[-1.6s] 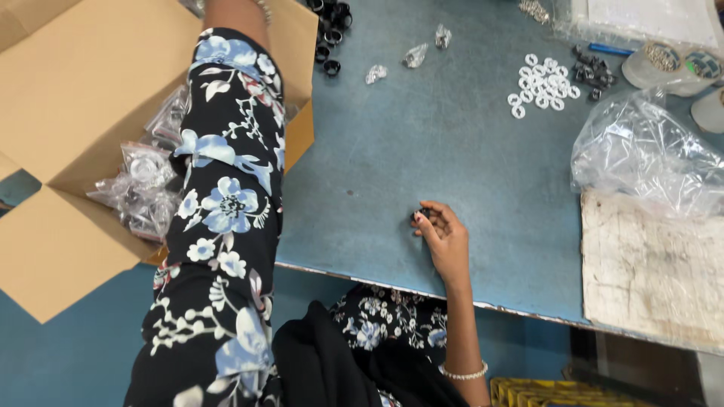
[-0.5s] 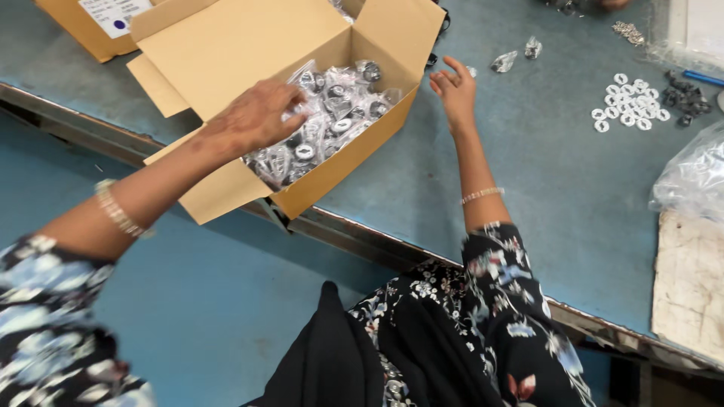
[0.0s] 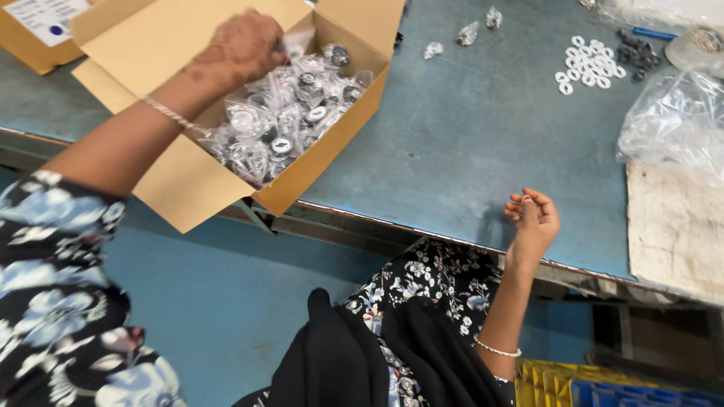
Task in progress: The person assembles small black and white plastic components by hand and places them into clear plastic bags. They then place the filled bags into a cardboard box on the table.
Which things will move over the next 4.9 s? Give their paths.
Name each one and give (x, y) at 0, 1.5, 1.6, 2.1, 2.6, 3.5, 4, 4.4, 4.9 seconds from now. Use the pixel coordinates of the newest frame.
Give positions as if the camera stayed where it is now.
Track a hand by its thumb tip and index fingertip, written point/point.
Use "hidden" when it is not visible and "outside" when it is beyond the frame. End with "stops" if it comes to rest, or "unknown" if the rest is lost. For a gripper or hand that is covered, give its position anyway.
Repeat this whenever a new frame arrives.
small clear zip bag: (295, 45) (443, 162) (441, 161) (434, 157) (435, 155) (444, 161) (463, 153) (477, 146) (504, 120)
white slotted plastic disc: hidden hidden hidden hidden hidden hidden (470, 149) (483, 141) (473, 147)
left hand: (287, 63)/(278, 59) (443, 170)/(442, 170) (441, 170)/(442, 170) (439, 171)/(437, 170) (440, 172)/(435, 171) (436, 160)/(428, 155) (450, 153)/(458, 145) (454, 147)/(453, 149) (450, 129)/(445, 123)
right hand: (526, 190)/(524, 184) (455, 170)/(447, 168) (454, 171)/(445, 168) (449, 178)/(442, 167) (449, 177)/(442, 168) (450, 171)/(452, 175) (481, 160)/(476, 156) (502, 143)/(503, 148) (523, 111)/(529, 108)

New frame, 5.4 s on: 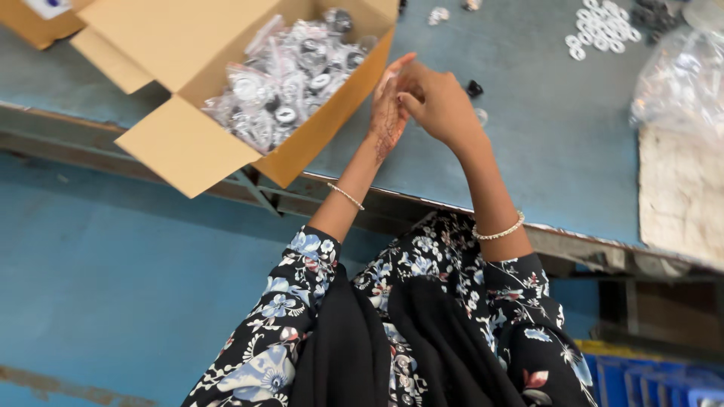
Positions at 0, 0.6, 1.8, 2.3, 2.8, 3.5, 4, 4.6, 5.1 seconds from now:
small clear zip bag: hidden hidden (407, 139) (403, 132) (408, 142) (419, 153) (416, 155) stops
small clear zip bag: hidden (252, 93) (436, 140) (431, 147) (429, 142) (441, 153) (435, 158) (436, 155) (433, 162)
left hand: (398, 75)/(408, 56) (406, 147)/(399, 145) (429, 140)/(432, 135) (418, 146)/(418, 142) (428, 148)/(429, 151) (435, 159)/(433, 161) (433, 163)/(426, 165) (434, 160)/(432, 160) (428, 161)/(426, 168)
right hand: (409, 90)/(407, 80) (271, 109)/(268, 90) (446, 137)/(447, 131) (437, 142)/(438, 135) (441, 147)/(431, 144) (447, 154)/(439, 159) (444, 156)/(439, 164) (441, 157)/(434, 161) (438, 161)/(432, 166)

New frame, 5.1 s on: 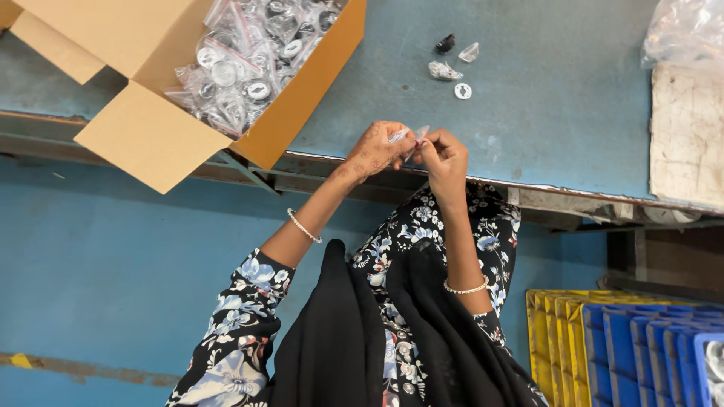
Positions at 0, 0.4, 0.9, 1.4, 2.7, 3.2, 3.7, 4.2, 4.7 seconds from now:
small clear zip bag: (397, 135) (403, 140) (397, 105) (404, 110) (438, 69) (408, 71) hidden hidden hidden
small clear zip bag: (420, 140) (424, 138) (431, 115) (444, 106) (470, 66) (487, 52) (364, 80) (356, 127) (378, 138)
small clear zip bag: hidden hidden hidden hidden hidden hidden hidden (280, 2) (418, 101)
small black plastic ring: hidden hidden (430, 126) (447, 110) hidden (471, 91) stops
left hand: (414, 141)/(412, 147) (418, 142)/(412, 138) (416, 104)/(409, 100) (427, 112)/(431, 108) (462, 72)/(458, 65) (429, 61)/(432, 65) (355, 66)/(372, 60) (354, 91)/(368, 104) (407, 114)/(408, 105)
right hand: (424, 140)/(418, 146) (426, 140)/(423, 145) (459, 126)/(445, 120) (469, 108)/(468, 110) (480, 71)/(485, 62) (509, 53)/(491, 47) (365, 15)/outside (283, 18)/outside (423, 116)/(427, 98)

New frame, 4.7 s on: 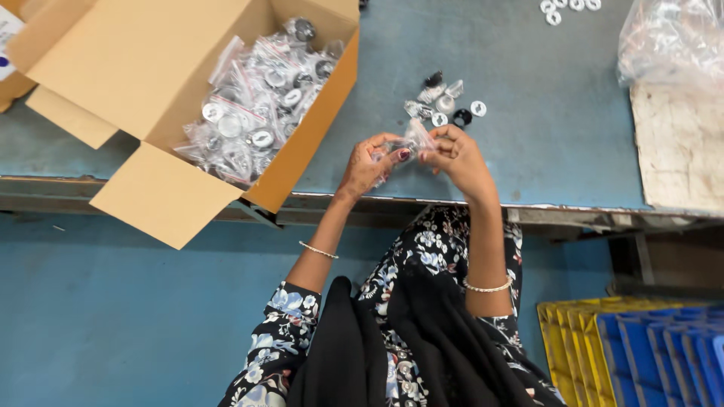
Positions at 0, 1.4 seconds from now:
small clear zip bag: (380, 177) (398, 178)
small clear zip bag: (415, 140) (427, 154)
left hand: (406, 153)/(405, 143) (421, 163)/(419, 163)
right hand: (421, 154)/(424, 137) (436, 153)/(430, 159)

